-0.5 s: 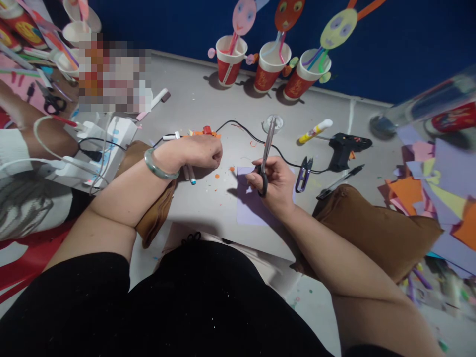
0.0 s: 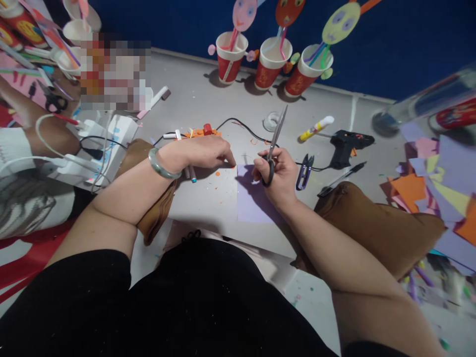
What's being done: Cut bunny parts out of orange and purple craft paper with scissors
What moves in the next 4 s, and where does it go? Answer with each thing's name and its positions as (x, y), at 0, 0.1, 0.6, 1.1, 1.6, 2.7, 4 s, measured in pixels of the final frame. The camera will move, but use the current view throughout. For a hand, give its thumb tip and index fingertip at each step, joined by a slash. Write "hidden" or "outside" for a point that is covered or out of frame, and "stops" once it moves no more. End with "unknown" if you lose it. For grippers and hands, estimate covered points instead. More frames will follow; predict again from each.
small orange paper cutout: (233, 166) (232, 166) (217, 168) stops
left hand: (223, 163)/(233, 169) (220, 166)/(228, 174) (204, 160)/(215, 168) (203, 161)/(216, 168) (207, 158)/(213, 162) (214, 163)/(215, 166) (210, 159)/(214, 163)

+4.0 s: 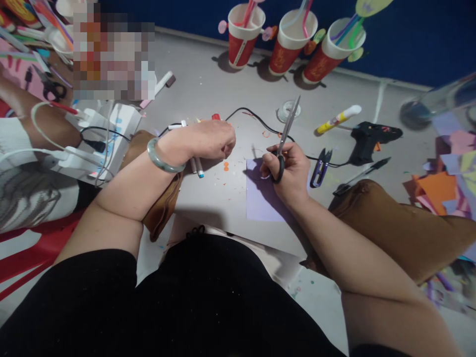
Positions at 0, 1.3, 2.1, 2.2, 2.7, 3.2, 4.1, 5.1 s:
black-handled scissors: (283, 145) (280, 145) (283, 151) (284, 151) (286, 149) (306, 141) (308, 140) (272, 159)
small orange paper cutout: (226, 163) hidden (256, 161) (258, 159) (261, 157) (273, 151) (270, 153) (267, 134)
left hand: (219, 153)/(222, 157) (224, 157)/(225, 163) (246, 160)/(250, 160) (249, 159)/(252, 158) (253, 156)/(259, 153) (270, 154)/(268, 156) (263, 156)/(266, 156) (266, 137)/(261, 138)
right hand: (262, 153)/(270, 152) (260, 154)/(268, 153) (252, 167)/(272, 150) (253, 167)/(272, 150) (254, 164)/(274, 148) (270, 152)/(287, 141) (271, 151)/(289, 140) (250, 181)/(263, 162)

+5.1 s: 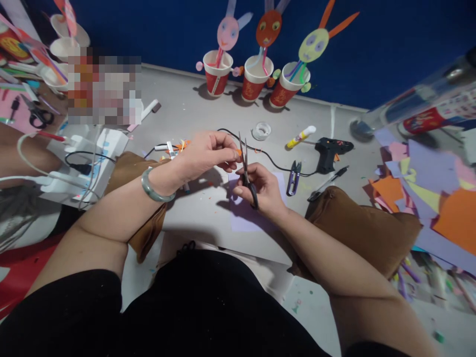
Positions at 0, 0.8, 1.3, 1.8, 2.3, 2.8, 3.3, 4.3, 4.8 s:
black-handled scissors: (246, 174) (243, 171) (243, 171) (244, 170) (243, 169) (244, 169) (243, 170) (245, 170) (256, 167)
small orange paper cutout: (239, 153) (236, 153) (235, 153) (236, 151) (235, 152) (235, 151) (234, 150) (232, 150) (208, 183)
left hand: (240, 155)/(235, 156) (235, 157)/(234, 155) (235, 157)/(234, 156) (238, 159)/(233, 156) (237, 158)/(233, 155) (237, 157)/(232, 154) (237, 154)/(230, 151) (235, 151)/(229, 151) (205, 179)/(201, 181)
right hand: (228, 194)/(241, 176) (228, 195)/(240, 178) (229, 196)/(240, 178) (229, 193)/(241, 177) (229, 195)/(240, 177) (229, 194)/(241, 178) (229, 195)/(241, 178) (230, 189)/(242, 178) (234, 181)/(248, 169)

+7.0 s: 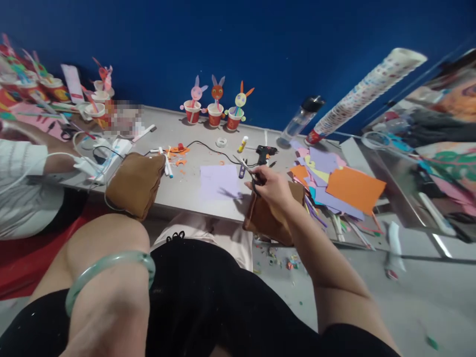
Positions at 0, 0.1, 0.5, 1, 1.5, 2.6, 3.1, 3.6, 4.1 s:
black-handled scissors: (249, 172) (254, 178) (253, 186) (240, 178) (235, 172) (254, 145) (241, 147) (223, 157) (223, 155)
purple paper sheet with drawn outlines: (219, 182) (219, 182) (219, 182) (219, 182) (219, 185) (230, 129) (210, 110) (209, 118) (213, 117)
right hand: (248, 182)/(253, 175) (252, 188)/(256, 180) (258, 197)/(257, 190) (241, 189)/(241, 179) (238, 183)/(234, 174) (238, 146)/(250, 146) (230, 150)/(236, 147) (213, 163)/(219, 161) (214, 162)/(219, 160)

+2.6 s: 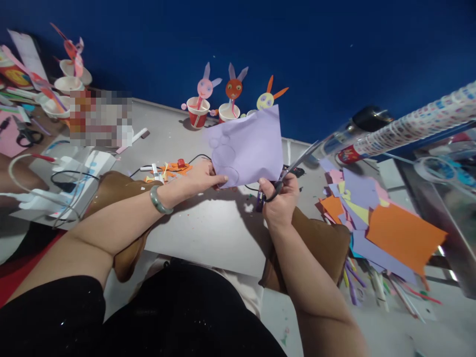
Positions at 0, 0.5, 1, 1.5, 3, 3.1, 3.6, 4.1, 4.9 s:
black-handled scissors: (283, 178) (265, 183) (236, 191) (237, 189) (240, 188) stops
purple paper sheet with drawn outlines: (248, 148) (222, 121) (220, 131) (226, 131) (224, 140) stops
left hand: (228, 179)/(221, 184) (224, 163)/(219, 176) (229, 168)/(225, 179) (233, 169)/(226, 180) (233, 173)/(230, 177) (233, 173)/(230, 177) (233, 173)/(230, 178) (233, 173)/(226, 184) (229, 172)/(224, 182)
right hand: (259, 178)/(275, 176) (249, 186)/(256, 177) (223, 203)/(230, 194) (224, 204)/(231, 192) (228, 197)/(234, 195) (228, 197)/(234, 194) (228, 197)/(234, 193) (227, 200)/(236, 193) (228, 202)/(236, 194)

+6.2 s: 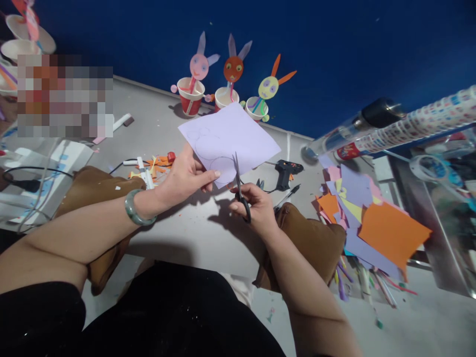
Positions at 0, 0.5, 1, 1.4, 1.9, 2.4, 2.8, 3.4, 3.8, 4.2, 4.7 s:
purple paper sheet with drawn outlines: (229, 143) (229, 144) (231, 146) (233, 148) (234, 151) (234, 150) (233, 151) (234, 151) (233, 152) (221, 134) (221, 141)
left hand: (227, 174)/(212, 148) (224, 170)/(212, 140) (225, 174)/(214, 140) (221, 171)/(208, 132) (222, 176)/(215, 136) (221, 176)/(213, 132) (219, 173)/(212, 133) (219, 177)/(216, 134) (220, 176)/(218, 138) (213, 155)/(206, 132) (209, 161)/(213, 155)
right hand: (224, 207)/(234, 194) (223, 208)/(234, 195) (223, 207)/(234, 195) (223, 207)/(234, 196) (222, 209)/(231, 195) (223, 209)/(232, 196) (222, 210)/(232, 196) (225, 213)/(229, 197) (225, 213)/(229, 197) (224, 217)/(230, 203) (226, 216)/(231, 204)

